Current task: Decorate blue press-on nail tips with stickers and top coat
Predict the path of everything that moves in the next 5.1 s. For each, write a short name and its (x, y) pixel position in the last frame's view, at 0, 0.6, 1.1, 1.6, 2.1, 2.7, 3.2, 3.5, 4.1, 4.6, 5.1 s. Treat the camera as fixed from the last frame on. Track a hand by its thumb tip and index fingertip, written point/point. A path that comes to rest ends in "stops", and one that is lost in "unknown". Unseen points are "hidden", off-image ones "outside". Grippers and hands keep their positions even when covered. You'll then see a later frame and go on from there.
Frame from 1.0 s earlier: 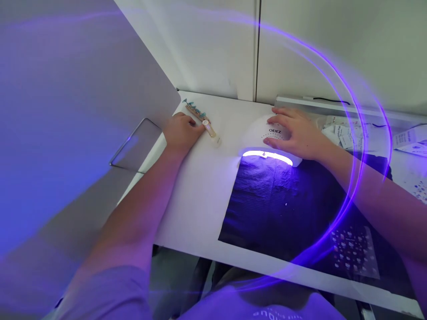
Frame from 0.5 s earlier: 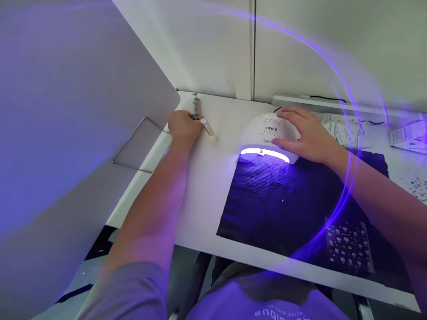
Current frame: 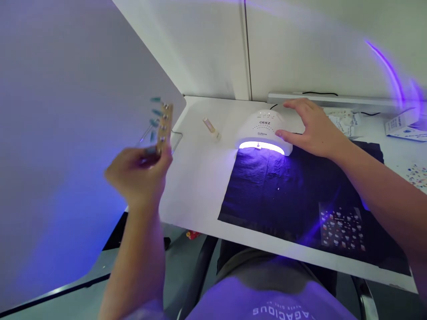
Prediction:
wooden stand with blue nail tips: (222, 127) (261, 157) (266, 155) (264, 147) (265, 145) hidden hidden hidden hidden (261, 141) (261, 141)
right hand: (273, 133)/(277, 106) (301, 146)/(299, 115) (299, 152)/(295, 124) (298, 157)/(293, 130) (307, 161)/(304, 133) (308, 166)/(304, 137) (325, 183)/(326, 151) (336, 192)/(340, 158) (331, 193)/(333, 167) (326, 194)/(325, 168) (324, 196)/(329, 166)

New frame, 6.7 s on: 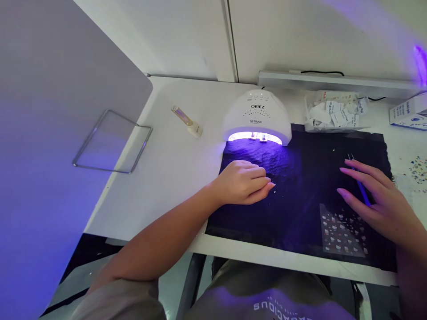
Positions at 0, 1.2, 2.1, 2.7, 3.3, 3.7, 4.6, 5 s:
left hand: (271, 183)/(260, 188) (253, 110)/(251, 102) (251, 112)/(250, 102) (260, 166)/(250, 174) (266, 172)/(258, 175) (265, 173)/(258, 175) stops
right hand: (339, 191)/(337, 167) (338, 197)/(334, 179) (343, 200)/(340, 184) (341, 203)/(336, 188) (337, 202)/(328, 189) (334, 200)/(324, 186) (343, 199)/(335, 184) (343, 196)/(333, 185)

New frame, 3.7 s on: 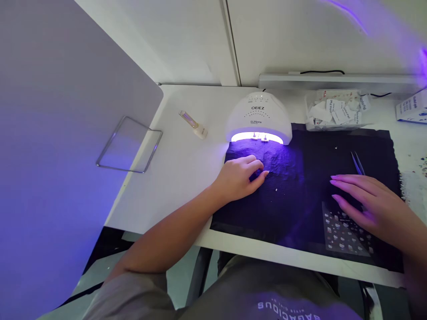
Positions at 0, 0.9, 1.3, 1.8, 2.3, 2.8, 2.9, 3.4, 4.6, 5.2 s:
cream polish bottle with gold cap: (193, 124) (193, 124) (193, 124) (193, 124) (193, 124) (193, 124) (193, 124) (193, 124) (192, 123) (161, 102)
blue tweezers: (358, 165) (358, 165) (358, 165) (358, 165) (358, 165) (358, 165) (358, 165) (358, 165) (362, 176) (364, 178)
nail sticker sheet: (347, 230) (347, 230) (347, 230) (347, 230) (347, 230) (347, 230) (347, 230) (347, 224) (347, 219) (347, 219)
left hand: (266, 172)/(260, 173) (267, 172)/(261, 172) (266, 173)/(262, 172) (266, 174)/(263, 173) (269, 178)/(265, 176) (269, 180)/(265, 179) (270, 180)/(265, 180) (271, 182)/(263, 185) (200, 132)/(184, 114) (197, 111)/(163, 104)
right hand: (336, 197)/(325, 183) (345, 196)/(337, 181) (345, 193)/(335, 183) (345, 198)/(334, 187) (350, 200)/(331, 192) (338, 239)/(332, 193) (337, 240)/(331, 194) (339, 236)/(328, 198) (371, 186)/(356, 173) (378, 188)/(365, 170)

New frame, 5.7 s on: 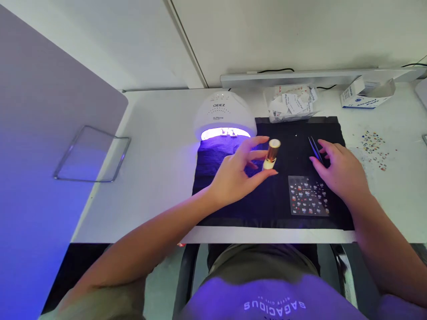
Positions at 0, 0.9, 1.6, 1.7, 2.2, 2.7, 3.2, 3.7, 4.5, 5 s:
cream polish bottle with gold cap: (272, 156) (298, 142) stops
blue tweezers: (316, 151) (323, 154) (330, 163) (331, 163) (363, 143) (372, 139) (364, 144) (368, 141) (368, 135) (344, 159)
nail sticker sheet: (309, 196) (309, 196) (309, 196) (309, 196) (310, 195) (311, 193) (311, 190) (310, 188) (309, 185) (306, 184)
left hand: (276, 172)/(267, 140) (292, 155)/(287, 129) (296, 198)/(295, 174) (299, 201)/(298, 175) (302, 218)/(305, 176) (298, 208)/(303, 175) (300, 205)/(301, 173) (299, 200)/(300, 172) (296, 194)/(297, 173) (301, 204)/(298, 201)
right hand: (314, 157)/(315, 142) (315, 157)/(320, 149) (318, 157)/(323, 153) (320, 160)/(325, 156) (355, 143)/(357, 134) (363, 136)/(371, 136) (354, 144)/(367, 140) (362, 145)/(375, 133) (358, 144)/(370, 132) (333, 170)/(340, 162)

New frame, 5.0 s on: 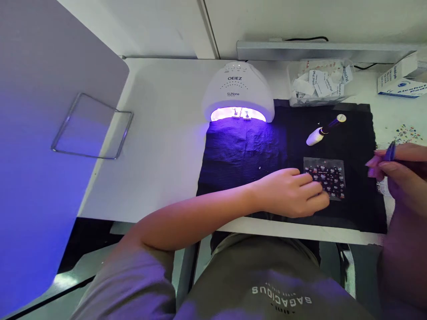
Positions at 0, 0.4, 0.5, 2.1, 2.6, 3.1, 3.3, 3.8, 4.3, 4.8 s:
blue tweezers: (389, 155) (365, 162) (360, 162) (361, 155) (355, 155) (349, 154) (336, 159) (333, 158) stops
left hand: (321, 201)/(315, 197) (300, 192)/(285, 186) (268, 161)/(261, 158) (237, 145)/(237, 129) stops
right hand: (369, 167)/(377, 158) (353, 173)/(362, 162) (349, 175)/(356, 163) (353, 172)/(357, 159) unknown

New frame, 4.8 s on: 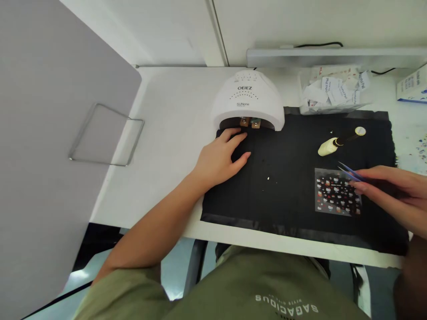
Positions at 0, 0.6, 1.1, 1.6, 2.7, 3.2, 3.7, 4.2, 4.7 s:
wooden stand with blue nail tips: (244, 122) (245, 121) (242, 127) (225, 145) (160, 133) (158, 125) (163, 123) stops
wooden stand with blue nail tips: (256, 124) (256, 124) (256, 124) (256, 124) hidden (260, 144) (265, 173) stops
blue tweezers: (350, 172) (359, 192) (248, 160) (248, 160) (248, 160) (245, 194) (241, 235) (290, 258) (314, 257)
left hand: (246, 152)/(245, 134) (255, 147)/(250, 122) (250, 155)/(247, 130) (229, 184)/(225, 158) (180, 162)/(166, 143) (181, 151)/(163, 133) (228, 193)/(232, 186) (264, 199)/(244, 158) (249, 184)/(238, 148)
right hand: (358, 188)/(350, 177) (334, 191)/(334, 194) (265, 161)/(259, 137) (257, 157)/(249, 133) unknown

